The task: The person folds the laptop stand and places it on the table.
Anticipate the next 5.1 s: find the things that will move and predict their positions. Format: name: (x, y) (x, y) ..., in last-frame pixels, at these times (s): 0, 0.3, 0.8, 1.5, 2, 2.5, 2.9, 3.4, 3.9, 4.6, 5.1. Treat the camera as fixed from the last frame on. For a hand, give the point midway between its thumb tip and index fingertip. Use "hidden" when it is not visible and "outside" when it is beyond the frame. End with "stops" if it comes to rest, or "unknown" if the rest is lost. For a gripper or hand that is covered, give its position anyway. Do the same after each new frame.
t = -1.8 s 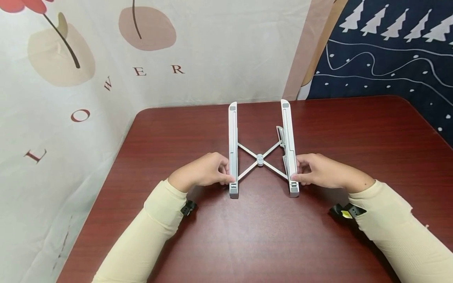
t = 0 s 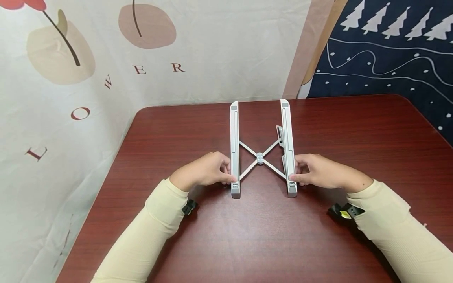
left hand: (226, 181) (227, 182) (227, 182) (228, 183) (229, 183) (230, 184) (231, 184) (232, 185) (234, 186) stops
right hand: (285, 179) (285, 179) (285, 179) (284, 180) (282, 180) (281, 181) (281, 181) (280, 182) (279, 183) stops

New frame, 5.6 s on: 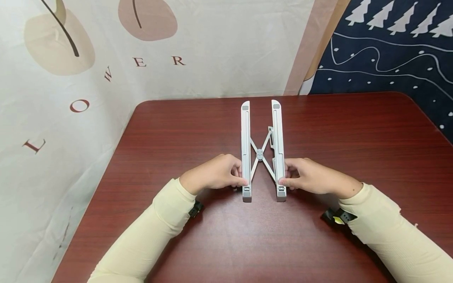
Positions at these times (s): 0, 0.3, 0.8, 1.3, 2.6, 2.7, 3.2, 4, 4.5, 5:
right hand: (275, 182) (274, 182) (274, 183) (273, 183) (272, 185) (272, 185) (271, 185) (267, 187) stops

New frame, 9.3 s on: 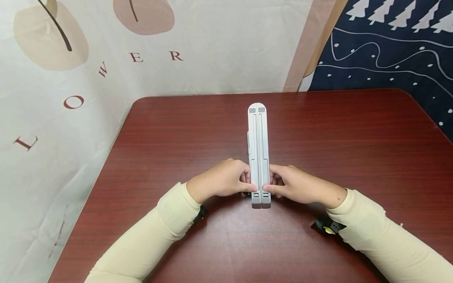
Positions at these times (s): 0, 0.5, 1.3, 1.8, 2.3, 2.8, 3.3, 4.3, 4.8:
left hand: (245, 191) (246, 191) (245, 191) (242, 182) (241, 173) stops
right hand: (259, 187) (259, 187) (259, 188) (260, 191) (257, 192) (268, 171) (267, 125) (245, 107) (249, 108)

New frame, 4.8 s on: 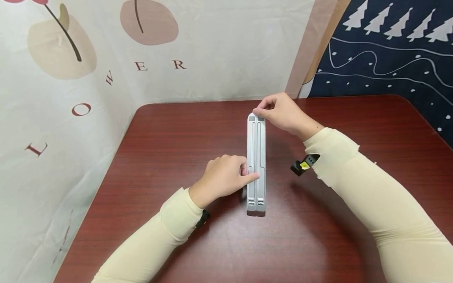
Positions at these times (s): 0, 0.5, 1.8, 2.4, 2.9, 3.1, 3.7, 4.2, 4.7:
left hand: (244, 178) (243, 178) (238, 173) (238, 173) (238, 173) (238, 173) (237, 172) (237, 170) (236, 167)
right hand: (250, 114) (260, 114) (268, 112) (266, 134) (264, 144) (265, 144) (266, 145) (269, 145) (271, 147)

